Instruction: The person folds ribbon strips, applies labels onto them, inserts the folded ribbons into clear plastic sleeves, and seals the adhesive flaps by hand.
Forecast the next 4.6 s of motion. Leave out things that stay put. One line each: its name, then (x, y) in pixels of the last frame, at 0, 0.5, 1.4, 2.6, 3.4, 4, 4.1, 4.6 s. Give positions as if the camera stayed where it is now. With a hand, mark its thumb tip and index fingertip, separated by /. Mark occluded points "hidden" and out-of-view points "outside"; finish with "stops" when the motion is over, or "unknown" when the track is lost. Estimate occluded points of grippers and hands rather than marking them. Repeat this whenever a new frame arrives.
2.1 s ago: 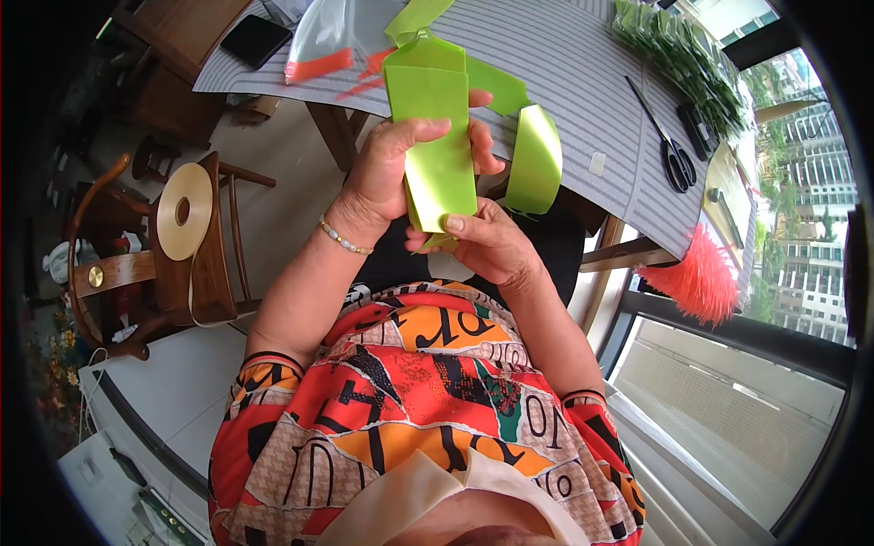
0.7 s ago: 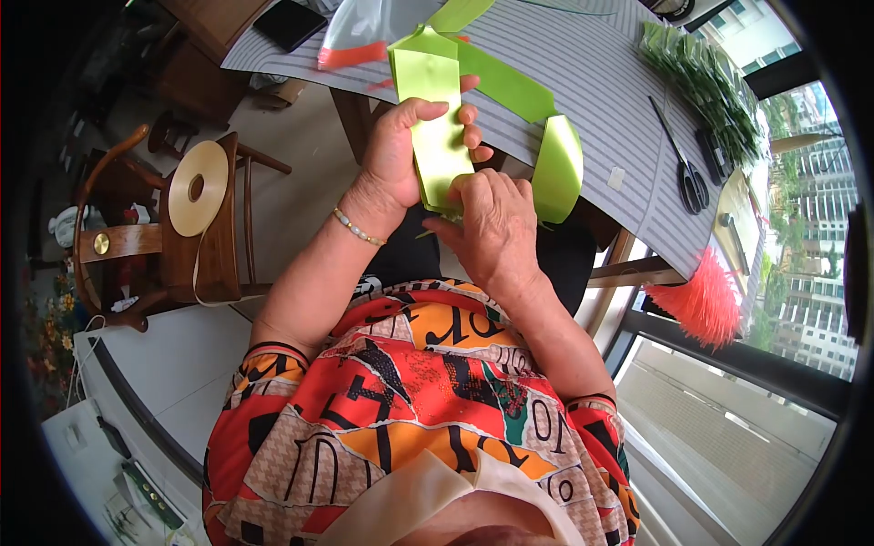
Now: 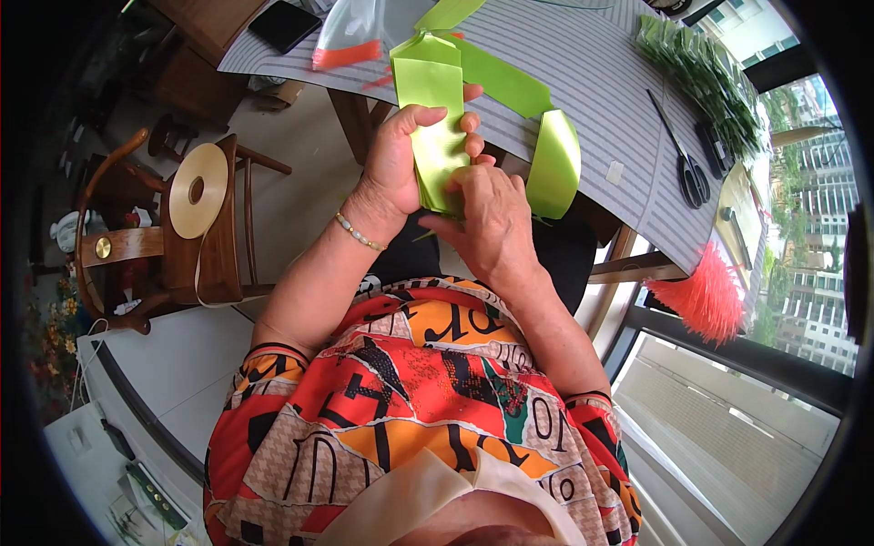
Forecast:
folded green ribbon bundle: (434, 123) (426, 124) (431, 127) (410, 117) (413, 134) (433, 131) (432, 123) (430, 108)
left hand: (436, 108)/(477, 94) (418, 98)/(475, 84) (426, 106)/(451, 109) (395, 80)/(435, 89) (403, 91)/(446, 99) (411, 91)/(452, 102) (412, 88)/(451, 95) (436, 103)/(452, 97)
right hand: (433, 222)/(459, 193) (480, 211)/(466, 191) (467, 213)/(446, 207) (498, 212)/(512, 198) (449, 212)/(453, 203) (457, 184)/(475, 147) (460, 186)/(474, 148) (464, 185)/(453, 172)

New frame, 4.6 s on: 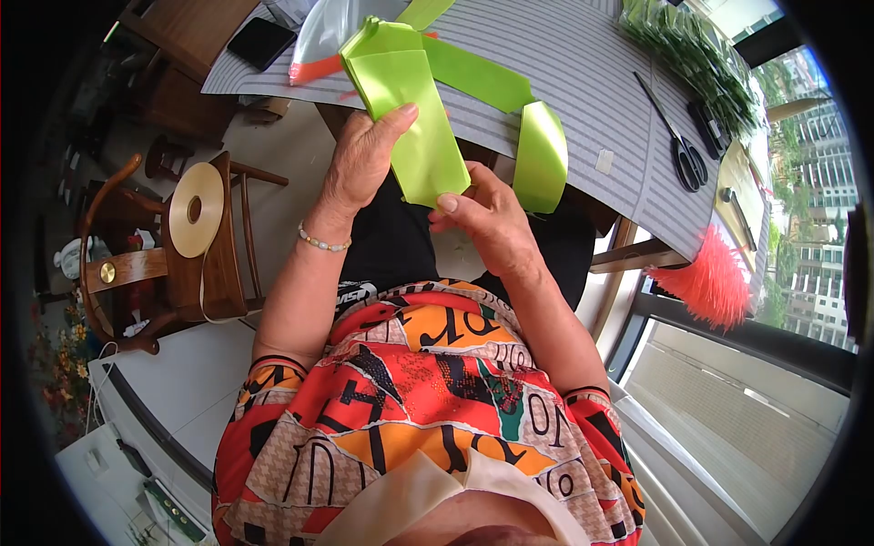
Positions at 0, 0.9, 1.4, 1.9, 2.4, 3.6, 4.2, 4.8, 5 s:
folded green ribbon bundle: (407, 115) (430, 126) (445, 211) (413, 209) (393, 208) (396, 218) (324, 175) (316, 179) (323, 178)
left hand: (411, 109)/(430, 101) (425, 122)/(466, 106) (439, 212)/(469, 229) (411, 208)/(440, 230) (390, 226)/(418, 238) (395, 225)/(420, 249) (306, 170)/(364, 157) (296, 170)/(349, 163) (303, 171)/(356, 166)
right hand: (446, 190)/(437, 177) (434, 214)/(425, 202) (490, 157)/(487, 133) (458, 151)/(458, 123) (437, 164)/(433, 126) (437, 155)/(433, 128) (322, 1)/outside outside outside

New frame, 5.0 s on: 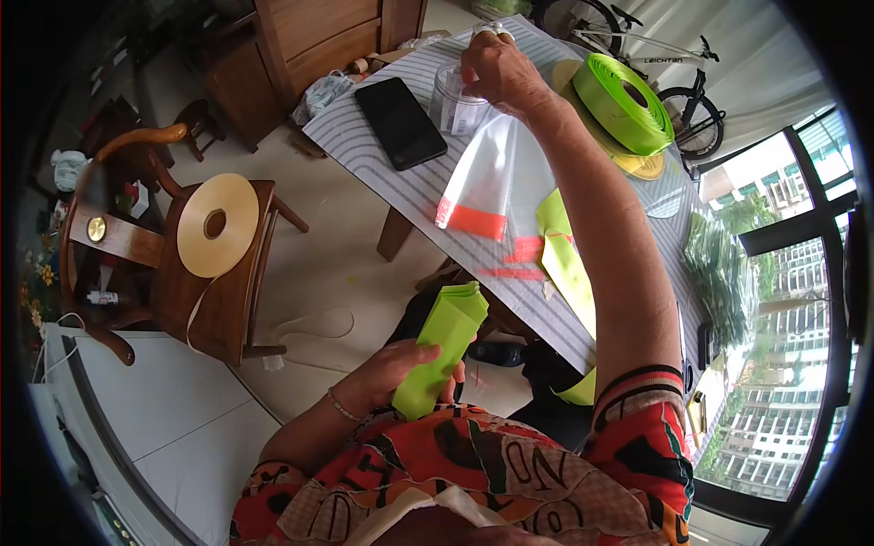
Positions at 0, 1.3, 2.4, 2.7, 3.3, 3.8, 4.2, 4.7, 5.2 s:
folded green ribbon bundle: (441, 349) (512, 386) (523, 400) (530, 397) (539, 410) (524, 433) (513, 441) (516, 429) (517, 426)
white barcode label: hidden (517, 397) (524, 406) (531, 399) (537, 414) (523, 431) (508, 443) (514, 430) (514, 426)
left hand: (436, 346)/(466, 342) (520, 356)/(538, 377) (531, 403)/(541, 406) (535, 402)/(548, 401) (544, 417)/(557, 415) (535, 434)/(538, 444) (526, 454)/(512, 461) (517, 439)/(506, 431) (516, 435)/(508, 427)
right hand: (469, 86)/(470, 74) (546, 375)/(545, 364) (550, 384)/(557, 378) (564, 386)/(605, 352) (582, 415)/(605, 350) (557, 435)/(561, 429) (549, 448)/(547, 436) (546, 442)/(546, 432) (548, 446)/(538, 432)

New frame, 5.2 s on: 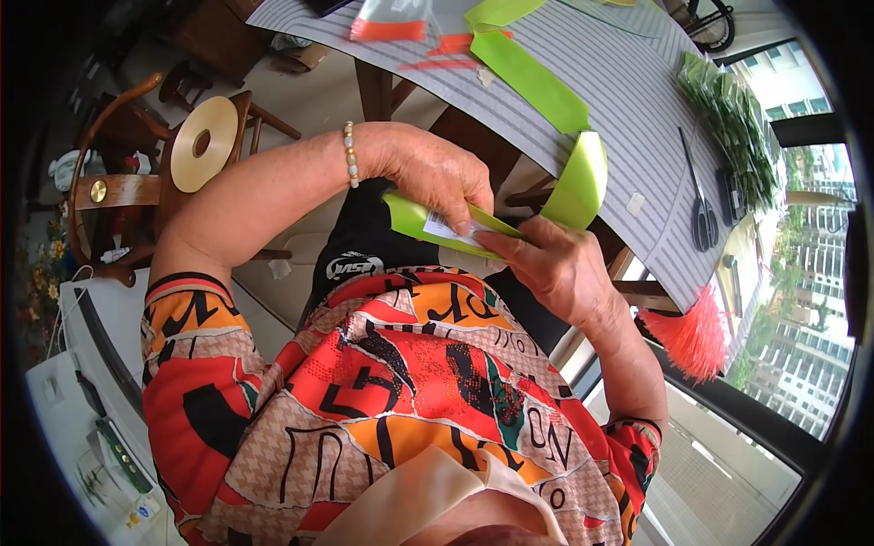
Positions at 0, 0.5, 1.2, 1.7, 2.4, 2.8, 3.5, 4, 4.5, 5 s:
folded green ribbon bundle: (462, 229) (479, 210) (502, 79) (659, 148) (525, 5) (543, 13) (651, 114) (658, 117) (674, 135) (620, 213)
white barcode label: (457, 229) (480, 211) (499, 76) (659, 148) hidden hidden hidden hidden hidden hidden
clear plastic sleeve: hidden hidden hidden (467, 15) (465, 22) (504, 45) (580, 123) (584, 136) (598, 156) (601, 160)
left hand: (460, 241)/(457, 237) (459, 197)/(452, 197) (405, 32)/(417, 41) (448, 19)/(452, 3) outside (511, 23)/(510, 24) (570, 120)/(573, 113) (576, 119)/(574, 116) (589, 138)/(594, 133) (597, 132)/(599, 129)
right hand: (512, 262)/(489, 235) (528, 257)/(508, 226) (535, 146)/(523, 111) (661, 197)/(665, 173) (520, 21)/(505, 24) (538, 32)/(528, 32) (640, 138)/(629, 129) (646, 139)/(636, 129) (661, 153)/(653, 141) (612, 265)/(619, 245)

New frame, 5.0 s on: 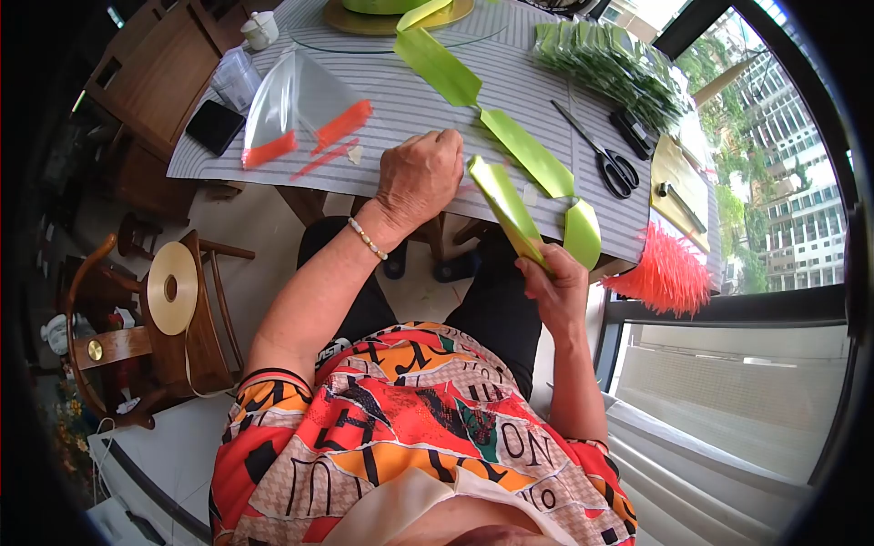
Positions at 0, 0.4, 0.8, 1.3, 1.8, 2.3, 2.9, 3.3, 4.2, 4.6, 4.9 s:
folded green ribbon bundle: (508, 212) (503, 211) (491, 189) (451, 192) (450, 196) (453, 198) (445, 200) (436, 174) (431, 135) stops
white barcode label: hidden (494, 212) (491, 212) (447, 193) (450, 196) (449, 192) (447, 202) (436, 173) (431, 135) (432, 130) (430, 126)
clear plastic sleeve: (467, 177) (490, 180) (486, 189) (456, 197) (454, 200) (456, 202) (448, 204) (441, 180) (435, 147) (441, 153) (442, 149)
left hand: (454, 156)/(452, 153) (472, 168)/(465, 169) (486, 196)/(486, 185) (416, 135)/(454, 136) (440, 165)/(466, 159) (470, 201)/(489, 199) (448, 195)/(466, 193) (431, 162)/(460, 172) (430, 117)/(423, 87) (430, 112)/(422, 82) unknown
right hand: (522, 259)/(521, 240) (520, 257)/(516, 234) (509, 237)/(504, 213) (473, 237)/(469, 212) (480, 249)/(474, 212) (484, 248)/(474, 213) (471, 257)/(469, 230) (469, 214)/(463, 195) (448, 202)/(441, 162) (459, 225)/(464, 192) (468, 223)/(469, 211)

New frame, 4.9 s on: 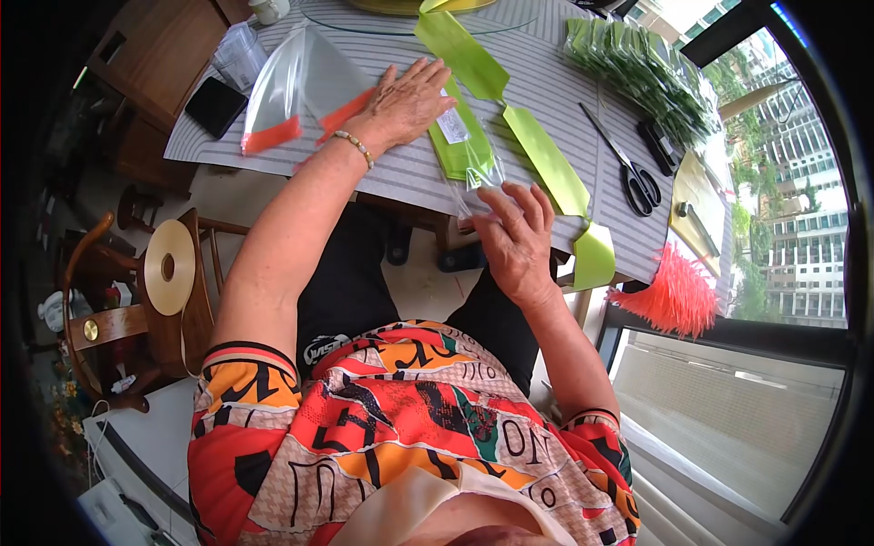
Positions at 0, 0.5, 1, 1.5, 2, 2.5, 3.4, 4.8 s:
folded green ribbon bundle: (451, 125) (448, 118) (441, 111) (444, 98) (444, 94) (444, 94) (443, 94) hidden
clear plastic sleeve: (462, 150) (454, 140) (446, 132) (455, 124) (453, 119) (452, 119) (452, 120) hidden
right hand: (484, 233)/(485, 221) (446, 239)/(463, 161) (433, 232)/(455, 153) (483, 216)/(487, 172) (480, 190)/(457, 178) (479, 193)/(457, 178) (465, 181)/(467, 174) (534, 469)/(513, 503)

